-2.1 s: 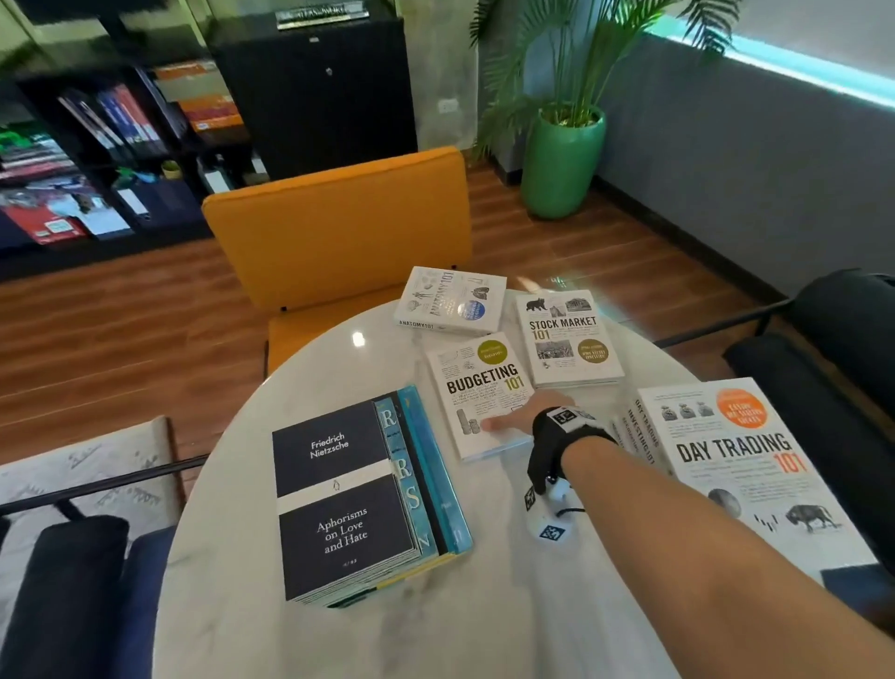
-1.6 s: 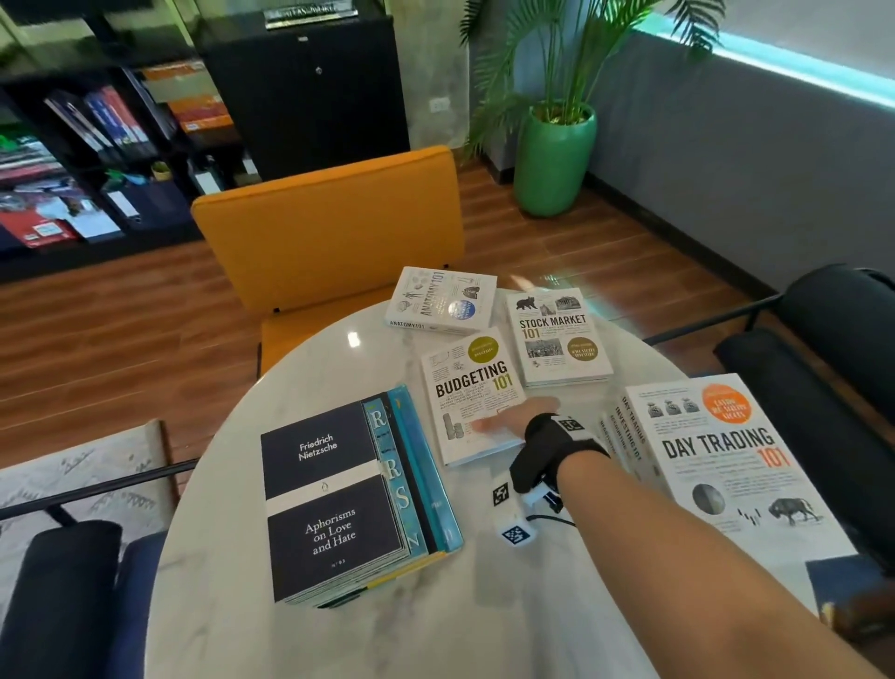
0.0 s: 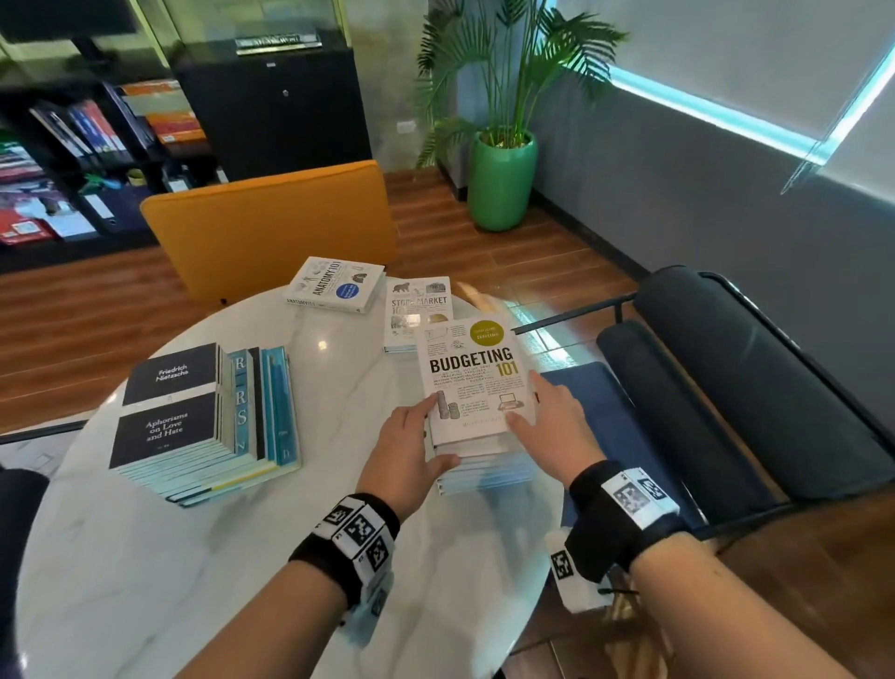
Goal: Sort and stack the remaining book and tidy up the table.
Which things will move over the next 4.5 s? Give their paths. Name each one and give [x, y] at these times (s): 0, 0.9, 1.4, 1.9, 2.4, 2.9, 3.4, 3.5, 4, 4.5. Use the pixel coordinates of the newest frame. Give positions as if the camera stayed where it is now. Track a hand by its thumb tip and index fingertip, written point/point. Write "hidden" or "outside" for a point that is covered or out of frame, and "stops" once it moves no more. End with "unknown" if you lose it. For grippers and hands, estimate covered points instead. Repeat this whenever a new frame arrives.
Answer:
Budgeting 101 book: [474, 377] [487, 388] [493, 423] stops
right hand: [509, 408]/[518, 378] [525, 431]/[522, 392] unknown

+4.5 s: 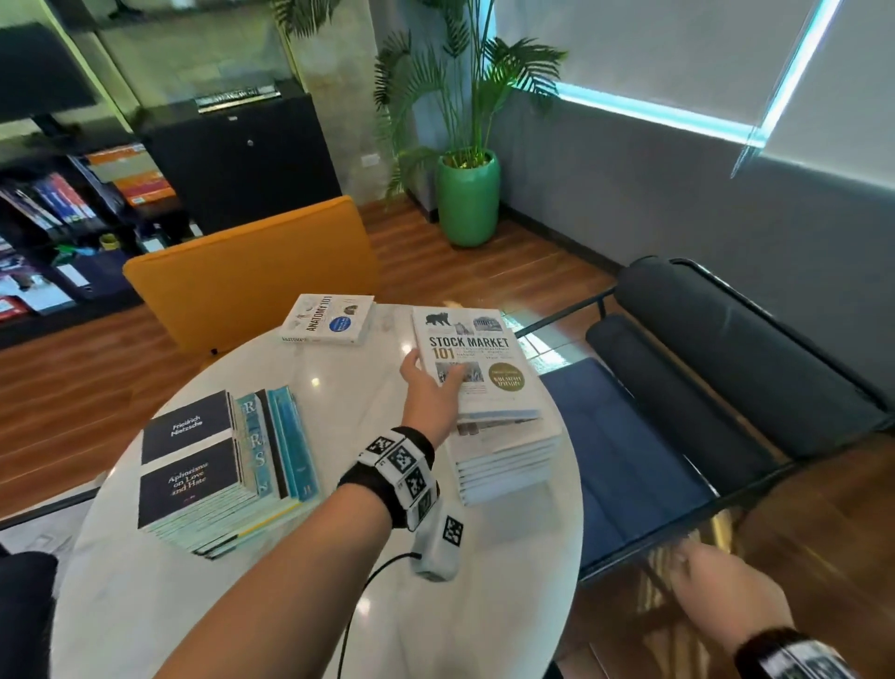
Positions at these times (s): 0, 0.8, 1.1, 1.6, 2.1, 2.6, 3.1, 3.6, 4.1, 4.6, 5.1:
Stock Market 101 book: hidden [481, 375] [485, 380] [488, 384] [501, 406] stops

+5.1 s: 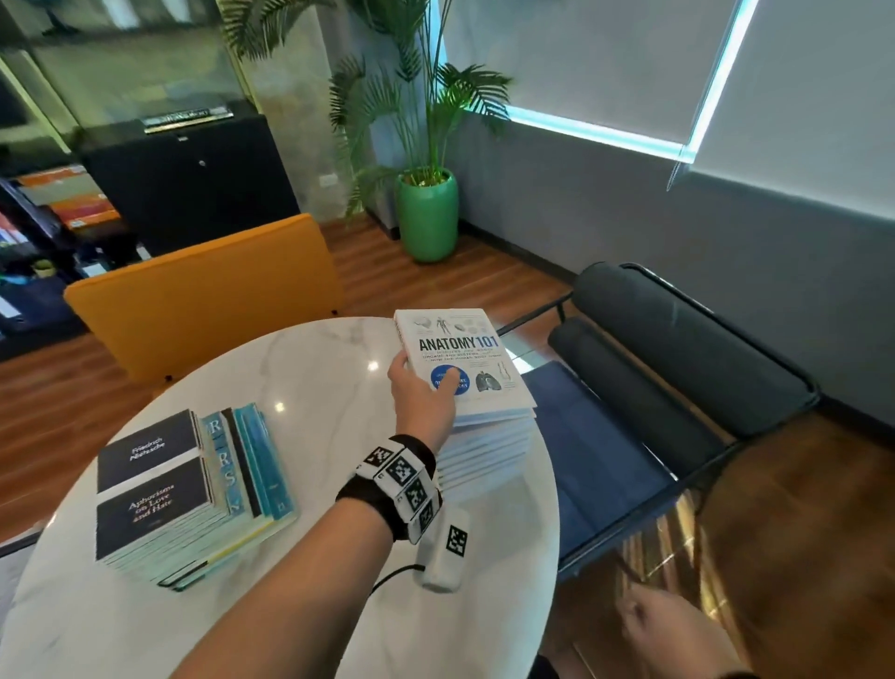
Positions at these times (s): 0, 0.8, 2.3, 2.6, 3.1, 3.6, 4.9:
Stock Market 101 book: [492, 424] [492, 424] [492, 424] [492, 424] [492, 424] [492, 424] [475, 448]
Anatomy 101 book: hidden [455, 371] [482, 372] [482, 372] [482, 372] [482, 372] [453, 374]
book stack with dark Nietzsche cover: [185, 493] [185, 493] [189, 491] [198, 489] [190, 466] [186, 456] [170, 461]

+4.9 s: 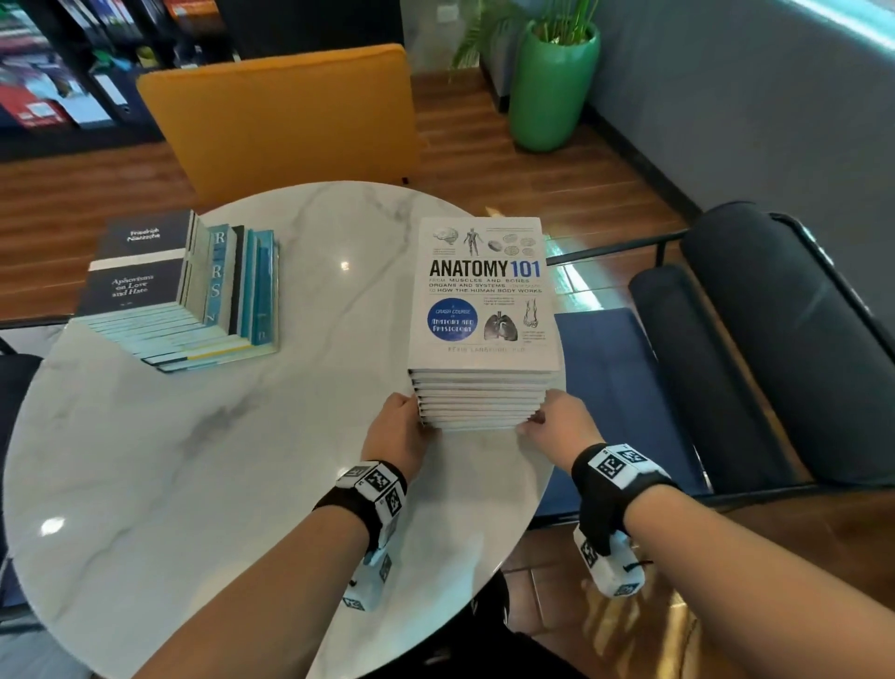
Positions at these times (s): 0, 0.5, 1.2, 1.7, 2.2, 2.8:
Budgeting 101 book: [482, 391] [462, 385] [347, 318] [324, 290] stops
Stock Market 101 book: [482, 382] [462, 376] [342, 308] [318, 279] stops
Anatomy 101 book: [484, 291] [455, 286] [340, 233] [315, 208] [311, 203] [309, 204]
stack of white 101 books: [478, 410] [461, 406] [365, 352] [347, 327] [343, 323] [341, 323]
left hand: [431, 427]/[429, 412] [422, 423]/[416, 409] [325, 372]/[324, 366] [298, 337]/[296, 341] stops
right hand: [525, 420]/[527, 418] [506, 406]/[510, 407] [411, 352]/[406, 356] [382, 324]/[387, 329] [383, 318]/[381, 326] [382, 314]/[386, 326]

